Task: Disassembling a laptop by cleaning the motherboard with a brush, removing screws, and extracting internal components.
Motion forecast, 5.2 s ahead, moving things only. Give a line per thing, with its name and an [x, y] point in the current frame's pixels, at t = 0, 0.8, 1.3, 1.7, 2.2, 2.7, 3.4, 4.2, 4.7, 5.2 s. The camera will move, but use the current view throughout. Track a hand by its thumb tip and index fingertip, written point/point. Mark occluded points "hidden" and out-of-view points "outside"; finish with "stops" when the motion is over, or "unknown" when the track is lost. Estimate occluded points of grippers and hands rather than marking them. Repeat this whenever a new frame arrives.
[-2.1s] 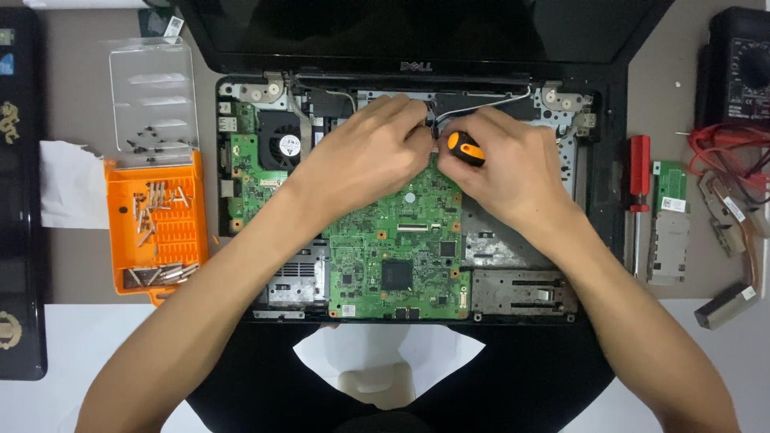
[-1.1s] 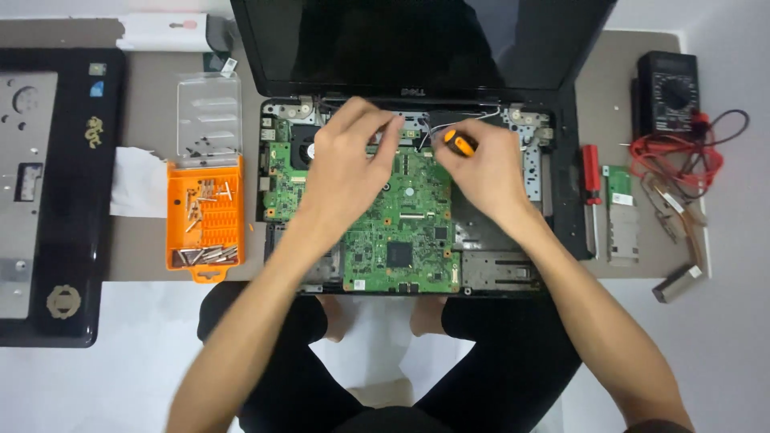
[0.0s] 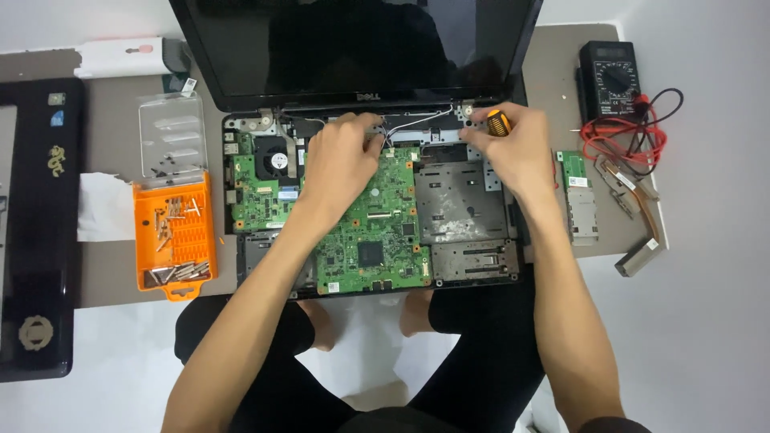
orange and black screwdriver: [498, 123] [485, 122] [483, 124] [483, 122] [485, 122] [481, 123] [475, 123] [475, 123] [476, 122] [486, 121]
left hand: [376, 138]/[379, 122] [365, 130]/[375, 119] [338, 124]/[347, 114] [314, 120]/[322, 110] [312, 121]/[321, 112] [357, 137]/[363, 127] [380, 141]/[376, 124] [366, 141]/[377, 119] [362, 141]/[378, 121] [216, 151]/[248, 163]
right hand: [466, 136]/[475, 119] [463, 128]/[467, 117] [461, 129]/[466, 118] [460, 128]/[467, 116] [460, 129]/[465, 118] [452, 128]/[462, 112] [452, 126]/[457, 112] [452, 127]/[456, 111] [453, 126]/[457, 110] [465, 117]/[470, 105]

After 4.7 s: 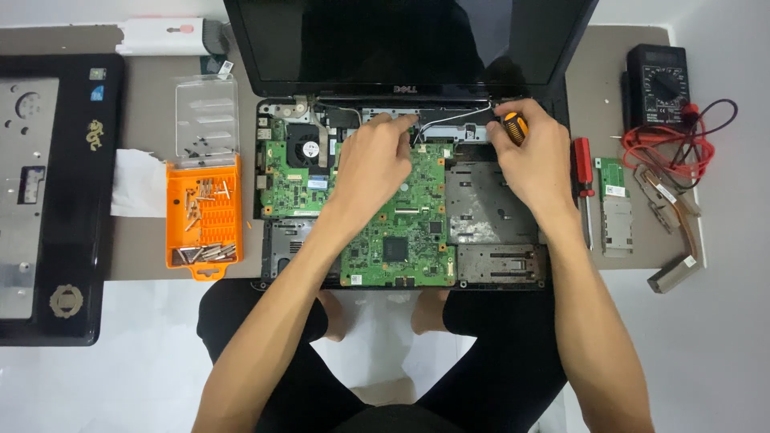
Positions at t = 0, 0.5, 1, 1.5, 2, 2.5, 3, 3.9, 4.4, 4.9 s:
orange and black screwdriver: [515, 126] [526, 126] [549, 120] [539, 127] [525, 133] [523, 129] [509, 171] [489, 183] [489, 168] [358, 184]
left hand: [398, 137]/[415, 119] [289, 131]/[315, 146] unknown
right hand: [491, 129]/[496, 113] [504, 120]/[510, 109] [521, 120]/[522, 113] [516, 127]/[516, 118] [502, 133]/[503, 122] [501, 131]/[502, 121] [478, 171]/[491, 196] [460, 197]/[458, 203] [485, 143]/[465, 129] [362, 172]/[367, 153]

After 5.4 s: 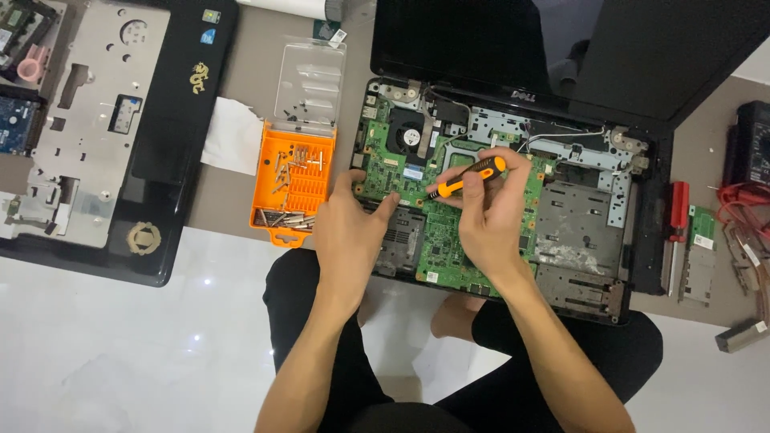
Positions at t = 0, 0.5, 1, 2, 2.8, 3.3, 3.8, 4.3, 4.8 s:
orange and black screwdriver: [464, 179] [442, 186] [434, 186] [430, 185] [425, 193] [423, 199] [424, 188] stops
left hand: [394, 199]/[358, 179] [391, 196]/[359, 179] [378, 190]/[359, 170] [412, 201]/[428, 178] [416, 202]/[423, 168] [435, 213]/[436, 183] [427, 197]/[418, 172] [416, 203]/[418, 174] [433, 210]/[438, 169]
right hand: [473, 172]/[480, 155] [428, 189]/[437, 168] [444, 193]/[422, 174] [429, 182]/[432, 179] [437, 186]/[420, 179] [421, 189]/[416, 184] [420, 187]/[420, 169] [431, 182]/[406, 171] [432, 178]/[420, 169]

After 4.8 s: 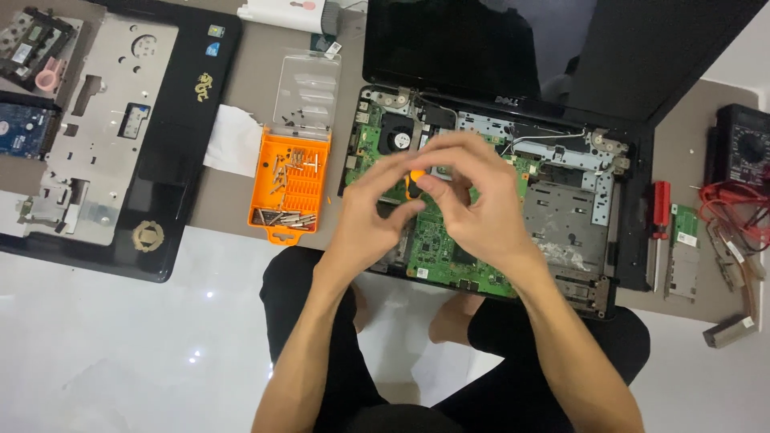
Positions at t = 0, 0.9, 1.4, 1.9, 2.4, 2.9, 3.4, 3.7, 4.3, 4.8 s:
left hand: [424, 204]/[427, 164] [400, 193]/[418, 170] [415, 199]/[416, 166] [420, 201]/[411, 178] [411, 197]/[409, 180] [409, 198]/[413, 177] [411, 194]/[414, 172] stops
right hand: [420, 170]/[409, 162] [415, 172]/[402, 162] [410, 179]/[402, 164] [406, 183]/[400, 171] [408, 182]/[400, 166] [414, 175]/[403, 159] [412, 178]/[404, 160] [419, 175]/[409, 151] [426, 172]/[409, 150] [418, 177]/[405, 154]

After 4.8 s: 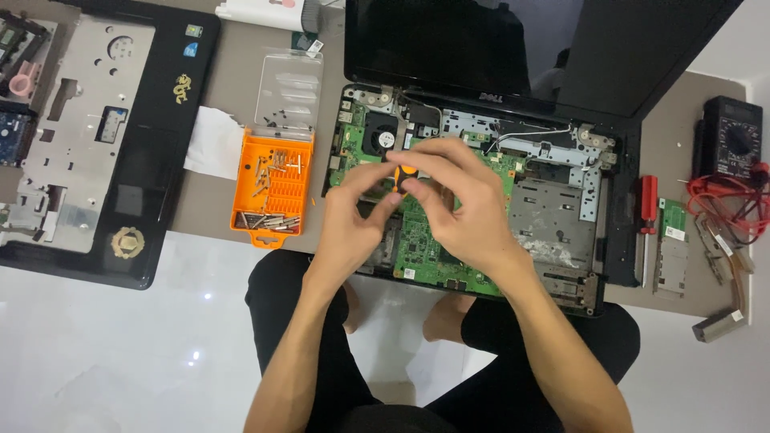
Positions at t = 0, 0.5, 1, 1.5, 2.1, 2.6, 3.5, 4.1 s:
orange and black screwdriver: [404, 178] [412, 172] [422, 168] [445, 127] [314, 106] [319, 111] [619, 137] [544, 200]
left hand: [397, 192]/[404, 167] [396, 194]/[404, 166] [373, 184]/[394, 160] [355, 172]/[367, 163] [347, 177]/[362, 166] [344, 181]/[355, 170] [330, 180]/[330, 177] [343, 183]/[342, 180]
right hand: [407, 176]/[392, 153] [402, 183]/[398, 143] [420, 168]/[420, 128] [441, 126]/[469, 110] [304, 110]/[325, 93] [314, 115]/[326, 95] [586, 137]/[590, 119] [511, 208]/[519, 217]

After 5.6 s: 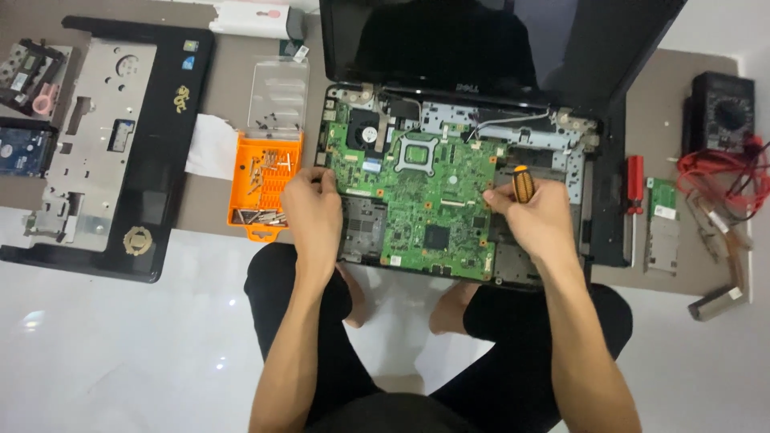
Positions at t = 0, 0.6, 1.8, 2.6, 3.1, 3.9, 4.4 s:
thin black tweezers: hidden hidden hidden [418, 282] [418, 282] [397, 304] [399, 300]
left hand: [321, 175]/[333, 178] [337, 176]/[344, 174] [389, 213]/[393, 212] [391, 211]/[392, 211] [390, 208]/[393, 209] [392, 209]/[393, 210] [391, 214]/[395, 211]
right hand: [490, 195]/[494, 201] [498, 197]/[502, 201] [495, 207]/[498, 212] [499, 208]/[498, 213] [497, 207]/[499, 217] [395, 306]/[403, 313] [401, 304]/[406, 309]

